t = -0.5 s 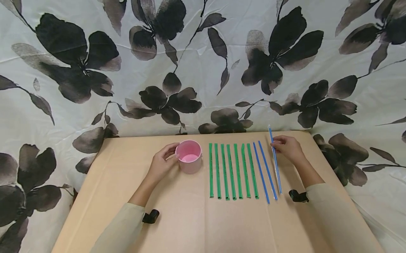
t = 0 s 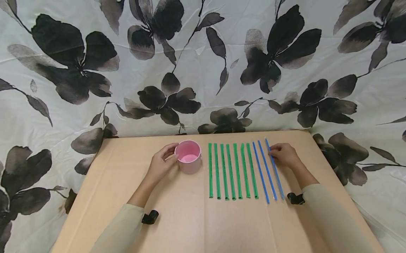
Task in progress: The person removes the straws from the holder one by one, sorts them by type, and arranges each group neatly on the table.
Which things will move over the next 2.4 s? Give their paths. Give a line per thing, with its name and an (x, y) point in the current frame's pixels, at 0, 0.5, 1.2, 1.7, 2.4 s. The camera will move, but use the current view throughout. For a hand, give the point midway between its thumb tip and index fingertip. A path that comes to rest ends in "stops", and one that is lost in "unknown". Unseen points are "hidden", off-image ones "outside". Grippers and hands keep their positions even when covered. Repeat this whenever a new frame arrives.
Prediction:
right hand: (270, 151) (268, 150) (269, 151) (271, 147) (265, 140)

